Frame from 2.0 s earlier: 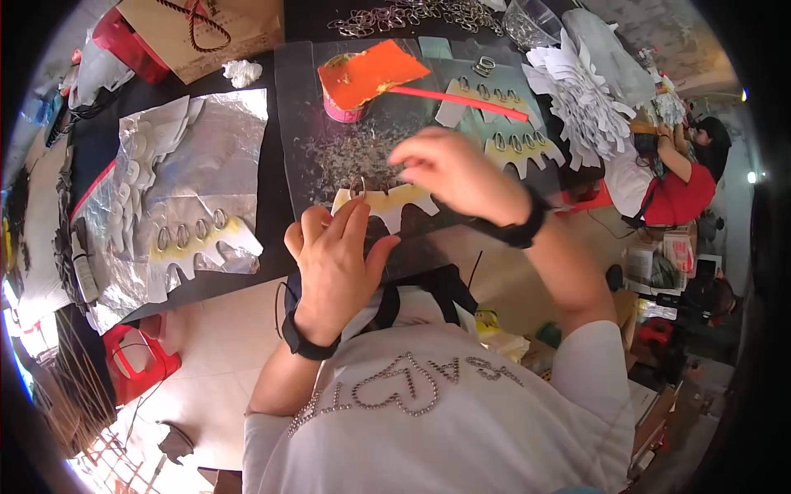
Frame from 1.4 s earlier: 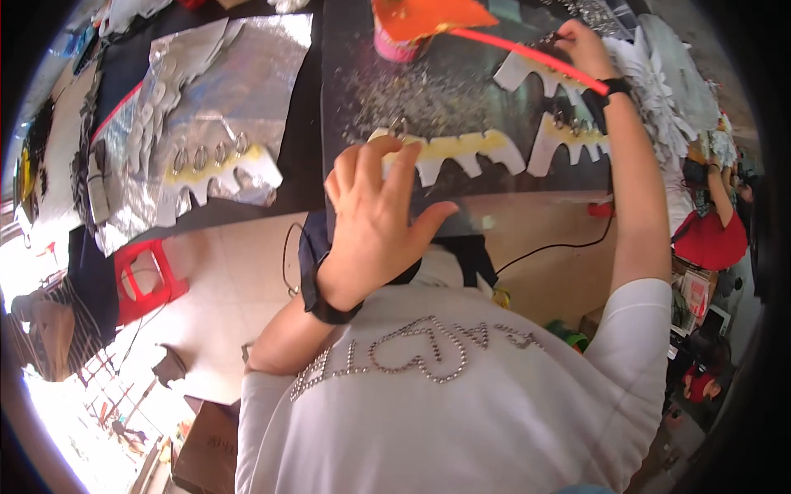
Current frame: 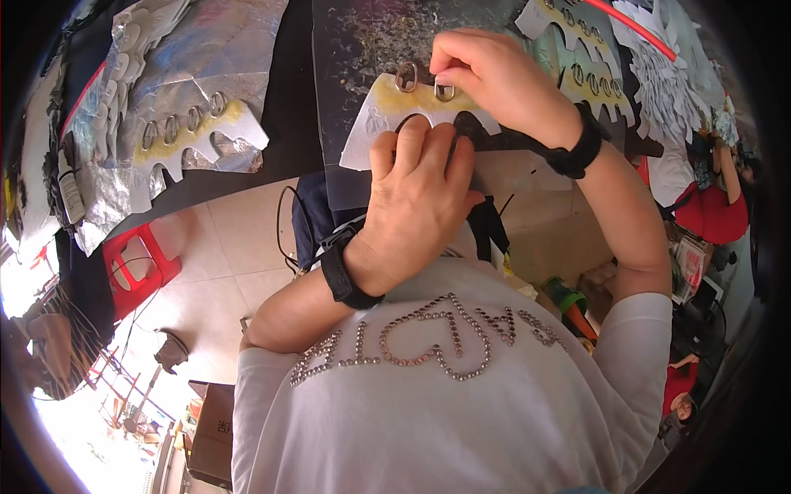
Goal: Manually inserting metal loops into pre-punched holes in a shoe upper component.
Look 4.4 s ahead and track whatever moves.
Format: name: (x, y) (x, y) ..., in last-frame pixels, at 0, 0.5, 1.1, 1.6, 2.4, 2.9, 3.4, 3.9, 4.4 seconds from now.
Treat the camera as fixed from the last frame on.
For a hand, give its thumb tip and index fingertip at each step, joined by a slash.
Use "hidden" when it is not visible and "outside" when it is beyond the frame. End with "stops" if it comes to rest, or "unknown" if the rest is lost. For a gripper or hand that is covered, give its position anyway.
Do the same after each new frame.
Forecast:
oval metal loop: hidden hidden hidden hidden hidden hidden hidden (512, 82) (479, 89)
left hand: (466, 201)/(467, 144) (467, 186)/(469, 126) (465, 184)/(461, 120) (458, 176)/(451, 112) (487, 170)/(456, 98) (494, 211)/(498, 151) (493, 210)/(498, 155) (492, 194)/(502, 142) (491, 195)/(499, 144)
right hand: (443, 74)/(451, 67) (442, 68)/(445, 65) (440, 70)/(446, 63) (433, 77)/(438, 78) outside outside outside (511, 71)/(510, 68) (474, 78)/(473, 76)

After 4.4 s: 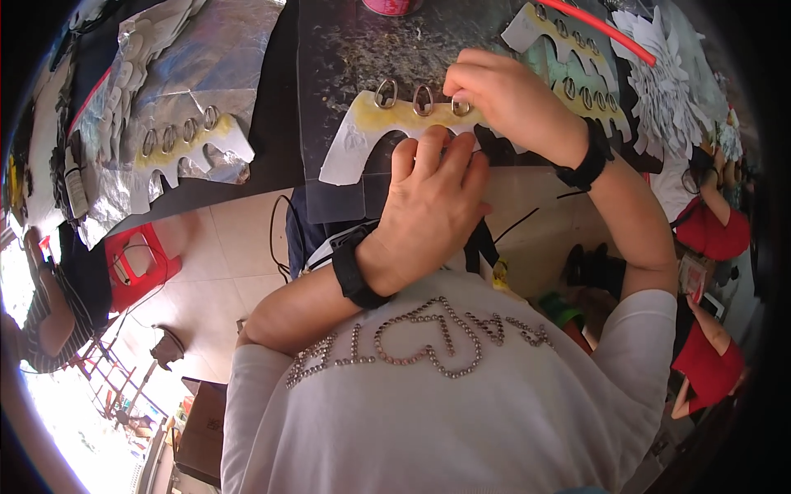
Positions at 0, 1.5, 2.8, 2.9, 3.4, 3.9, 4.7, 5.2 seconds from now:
left hand: (475, 212)/(483, 160) (476, 194)/(473, 122) (484, 197)/(485, 129) (486, 201)/(490, 136) (499, 214)/(516, 162) (496, 206)/(509, 155) (498, 199)/(509, 140) (499, 205)/(498, 131)
right hand: (460, 94)/(458, 91) (462, 89)/(460, 83) outside outside (574, 29)/(565, 29) (484, 88)/(478, 87) (484, 86)/(476, 84) (487, 85)/(485, 82)

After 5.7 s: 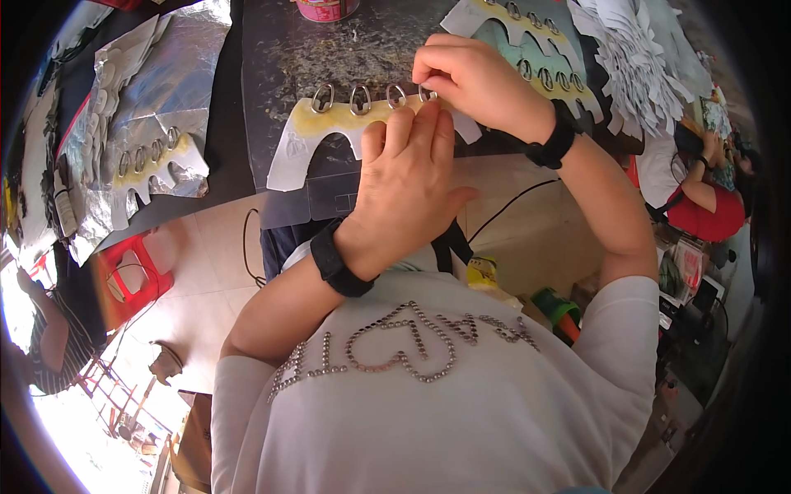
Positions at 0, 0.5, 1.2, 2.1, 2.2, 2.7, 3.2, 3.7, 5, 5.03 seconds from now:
white shoe upper piece with yellow glue: (372, 116) (372, 116) (372, 116) (340, 144) (301, 117) (176, 91) stops
left hand: (461, 194)/(446, 110) (464, 184)/(443, 109) (315, 170)/(288, 122) (219, 148)/(230, 134) (177, 130)/(187, 113) (121, 109)/(124, 98) (213, 221)/(210, 191) (440, 256)/(421, 163) (446, 228)/(448, 180) (444, 229)/(447, 178)
right hand: (430, 77)/(427, 74) (432, 76)/(432, 72) (475, 65)/(463, 54) (452, 101)/(449, 90) (423, 71)/(421, 59) (236, 58)/(232, 58) (335, 75)/(341, 77) (322, 58)/(305, 66) (294, 69)/(287, 56) (299, 72)/(290, 60)

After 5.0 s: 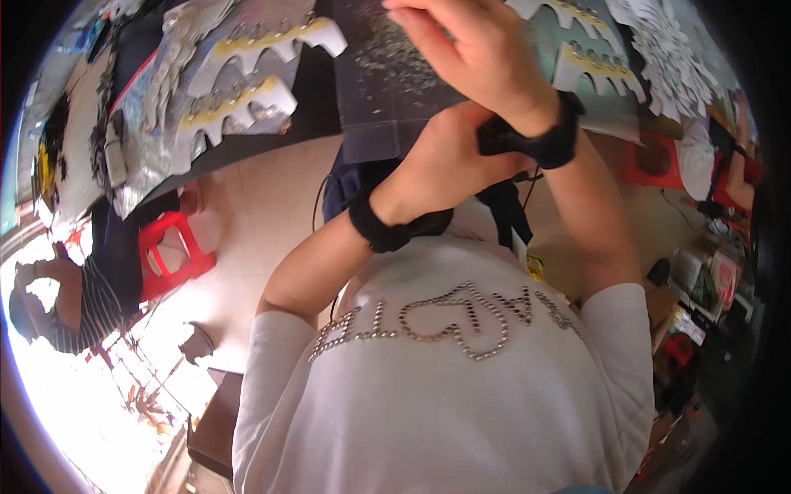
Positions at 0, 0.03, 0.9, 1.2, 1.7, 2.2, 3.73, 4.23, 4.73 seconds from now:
left hand: (527, 171)/(525, 131) (525, 171)/(525, 128) (505, 150)/(506, 119) (507, 158)/(506, 130) (487, 142)/(482, 117) (478, 136)/(464, 108) (467, 8)/outside (476, 35)/(474, 27) (539, 96)/(557, 63)
right hand: (411, 9)/outside (415, 13)/outside (390, 160)/(366, 116) (362, 117)/(379, 103) (364, 81)/(382, 76) (391, 87)/(402, 79) (417, 85)/(386, 44) (371, 155)/(334, 87) (457, 97)/(450, 83)

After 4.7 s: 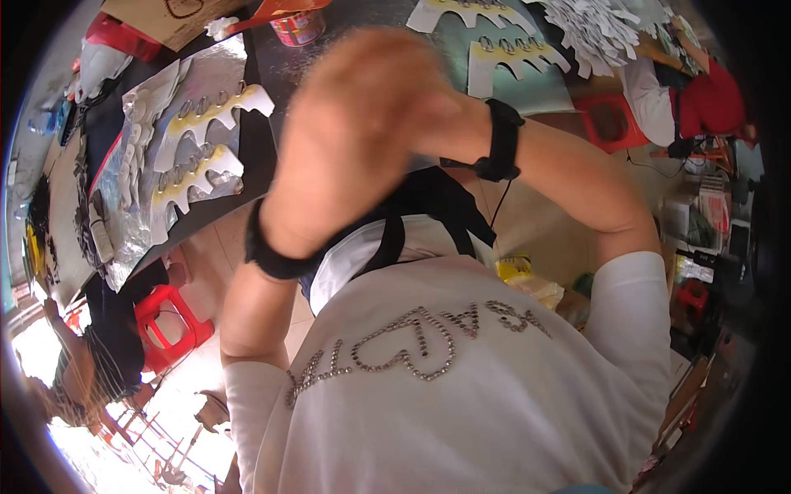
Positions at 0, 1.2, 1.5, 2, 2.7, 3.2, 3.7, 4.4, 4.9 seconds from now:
white shoe upper piece with yellow glue: (472, 7) (463, 20) (455, 21) (349, 107) (326, 119) (329, 121) (331, 136) (315, 126) (354, 119)
left hand: (420, 102)/(424, 66) (429, 159)/(428, 143) (456, 99)/(476, 74) (393, 131)/(338, 59) (358, 127)/(313, 85) (364, 131)/(319, 91) (381, 155)/(325, 97) (359, 112)/(307, 78) (410, 176)/(394, 145)
right hand: (366, 129)/(357, 118) (515, 20)/(507, 11) (498, 8)/outside (426, 84)/(402, 81) (357, 87)/(358, 89) (368, 93)/(365, 91) (383, 116)/(376, 110) (366, 98)/(360, 90) (392, 73)/(390, 72)

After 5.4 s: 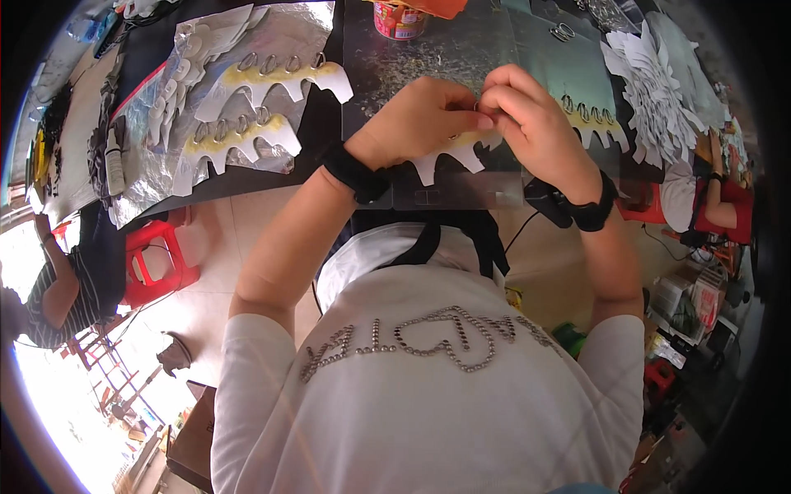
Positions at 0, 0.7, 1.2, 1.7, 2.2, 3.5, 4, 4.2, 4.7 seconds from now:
white shoe upper piece with yellow glue: (447, 148) (459, 152) (462, 148) (465, 135) (474, 146) (476, 147) (475, 152) stops
left hand: (484, 123)/(477, 120) (474, 104)/(479, 113) (466, 112)/(460, 107) (466, 106)/(459, 106) (473, 106)/(467, 108) (467, 113)/(458, 111) stops
right hand: (495, 113)/(493, 110) (497, 121)/(496, 117) (483, 121)/(492, 109) (494, 114)/(514, 94) (488, 123)/(504, 90) (489, 114)/(495, 108) (490, 107)/(512, 106) (493, 99)/(509, 104) (491, 107)/(504, 100)

